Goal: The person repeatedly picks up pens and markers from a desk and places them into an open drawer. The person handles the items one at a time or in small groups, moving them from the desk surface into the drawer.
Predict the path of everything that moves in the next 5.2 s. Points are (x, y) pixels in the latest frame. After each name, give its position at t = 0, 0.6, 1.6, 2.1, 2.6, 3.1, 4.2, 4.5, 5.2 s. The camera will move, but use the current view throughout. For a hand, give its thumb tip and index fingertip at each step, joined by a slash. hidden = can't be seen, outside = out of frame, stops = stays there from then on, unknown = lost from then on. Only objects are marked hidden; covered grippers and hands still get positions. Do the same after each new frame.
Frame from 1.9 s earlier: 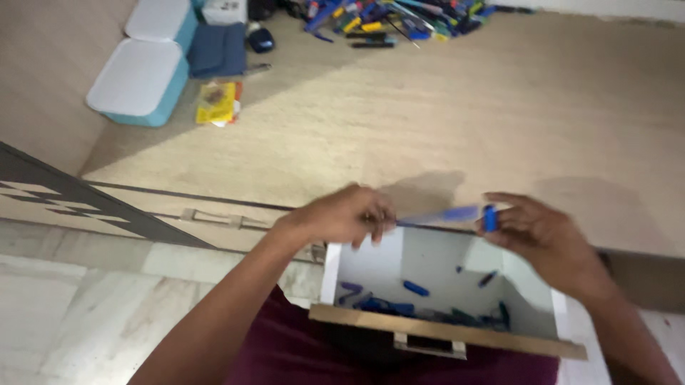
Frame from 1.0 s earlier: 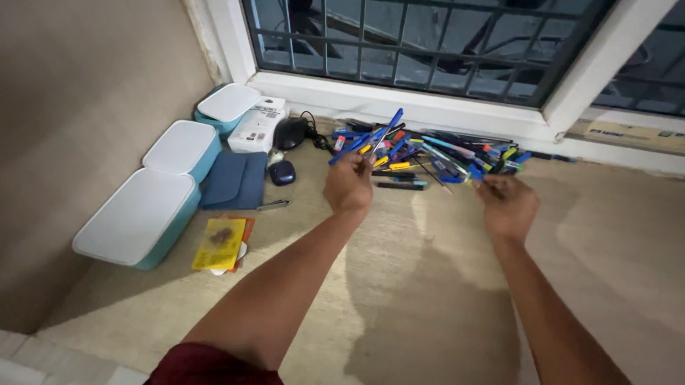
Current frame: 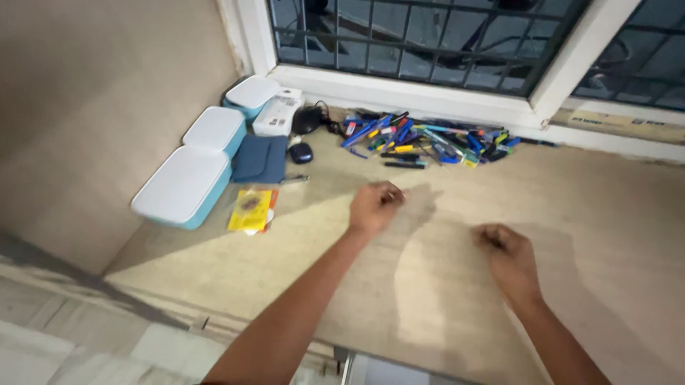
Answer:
bright blue pen cap: outside outside outside outside hidden hidden outside (396, 238) (372, 149)
dark teal pen cap: outside outside outside outside outside outside outside (543, 327) (461, 160)
left hand: (401, 201)/(399, 200) outside outside outside outside outside outside (406, 245)/(396, 256) (373, 156)/(368, 157)
right hand: (478, 238)/(475, 237) outside outside outside outside outside outside (526, 295)/(534, 286) (458, 167)/(467, 165)

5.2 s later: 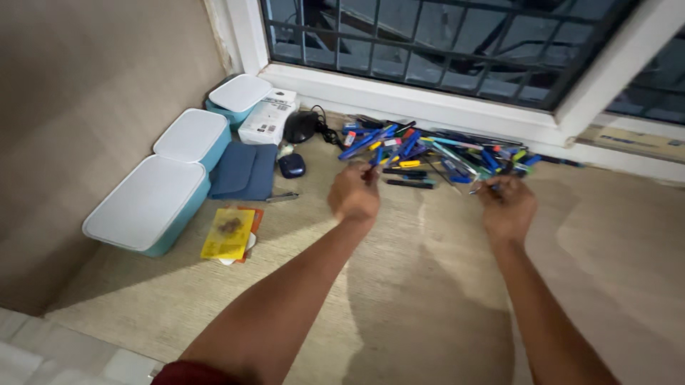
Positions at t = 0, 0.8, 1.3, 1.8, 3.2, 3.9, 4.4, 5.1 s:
left hand: (378, 170)/(371, 170) (382, 175)/(383, 168) (389, 172)/(378, 169) (434, 304)/(431, 299) outside outside outside outside
right hand: (476, 185)/(486, 184) (445, 167)/(445, 158) (453, 204)/(437, 195) outside outside outside outside (480, 383)/(471, 363)

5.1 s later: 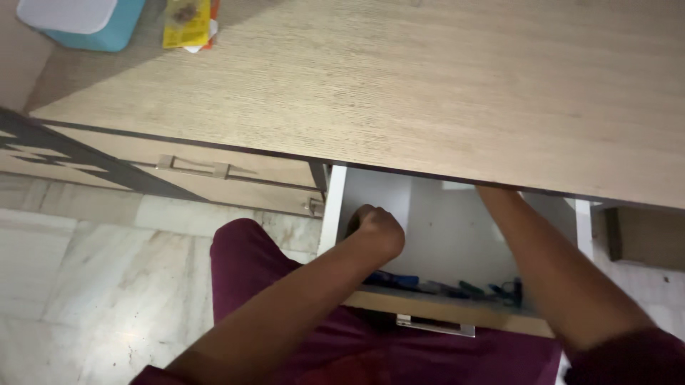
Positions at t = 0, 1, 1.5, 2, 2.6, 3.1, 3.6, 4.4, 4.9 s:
purple pen cap: hidden hidden (436, 169) outside outside stops
clear and blue pen cap: hidden (408, 176) (486, 208) outside outside hidden hidden hidden hidden
left hand: (372, 255)/(374, 245) (393, 211)/(392, 190) (428, 186)/(428, 182) outside outside outside (429, 133)/(434, 132) (407, 189)/(414, 183) (416, 267)/(415, 255)
right hand: (451, 137)/(444, 125) (413, 176)/(408, 166) (509, 208)/(497, 193) outside outside outside (450, 179)/(451, 174) (472, 207)/(463, 205) (452, 258)/(451, 252)

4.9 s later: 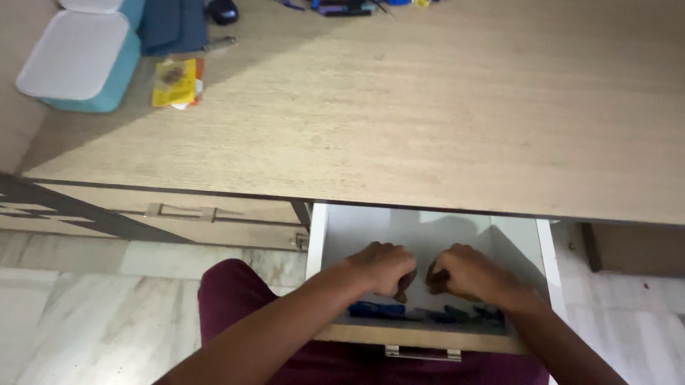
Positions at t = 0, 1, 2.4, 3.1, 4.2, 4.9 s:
clear pen and blue caps bunch: (379, 311) (392, 308) (414, 253) (290, 22) outside hidden
thin pen refill: hidden hidden (451, 260) (432, 28) outside outside
left hand: (399, 301)/(397, 289) (392, 311)/(403, 304) (403, 257)/(404, 250) (305, 29)/(300, 33) (334, 9)/outside outside
right hand: (432, 289)/(431, 284) (433, 318)/(427, 315) (460, 245)/(461, 238) (454, 45)/(458, 45) outside outside

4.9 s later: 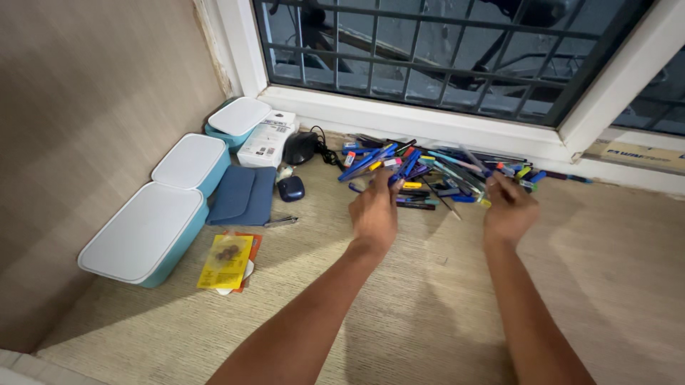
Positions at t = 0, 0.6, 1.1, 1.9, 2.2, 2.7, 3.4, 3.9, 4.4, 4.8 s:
black marker: (415, 205) (415, 205) (415, 205) (415, 205) (415, 205) (415, 205) (468, 204) hidden hidden hidden
left hand: (397, 183)/(389, 172) (408, 202)/(413, 182) (408, 207)/(411, 191) (422, 259)/(436, 252) (454, 359)/(465, 342) (439, 359)/(439, 335) (390, 279)/(398, 273) (387, 288)/(397, 281) outside outside
right hand: (491, 180)/(498, 172) (435, 204)/(429, 192) (492, 178)/(493, 176) (479, 297)/(465, 282) outside (521, 348)/(493, 307) (470, 212)/(469, 201) (465, 225)/(455, 221) outside outside

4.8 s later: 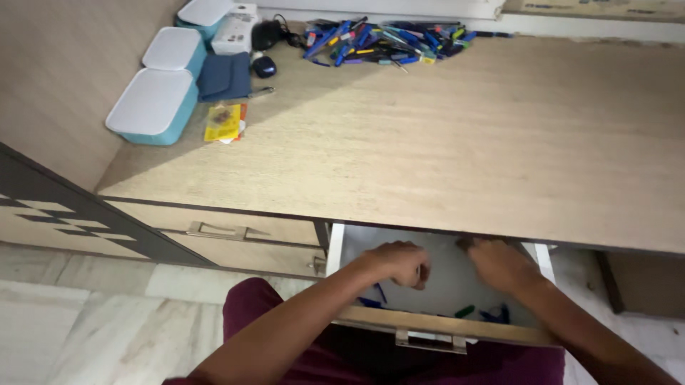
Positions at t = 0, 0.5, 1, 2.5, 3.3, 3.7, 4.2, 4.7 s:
dark blue cap with clip: (381, 293) (381, 293) hidden (392, 170) (357, 60) hidden hidden hidden
green pen cap: (464, 311) (464, 311) hidden (462, 211) (401, 57) (404, 60) (409, 63) (409, 63)
left hand: (422, 292)/(424, 283) (409, 295)/(399, 281) (387, 299)/(379, 300) (396, 176)/(398, 175) (368, 64)/(356, 66) (367, 66)/(363, 65) (388, 118)/(385, 115) (427, 291)/(427, 290)
right hand: (486, 264)/(475, 253) (479, 292)/(470, 290) (462, 331)/(459, 327) (476, 224)/(470, 215) (411, 67)/(415, 59) (405, 73)/(407, 66) (413, 125)/(409, 120) (465, 292)/(453, 291)

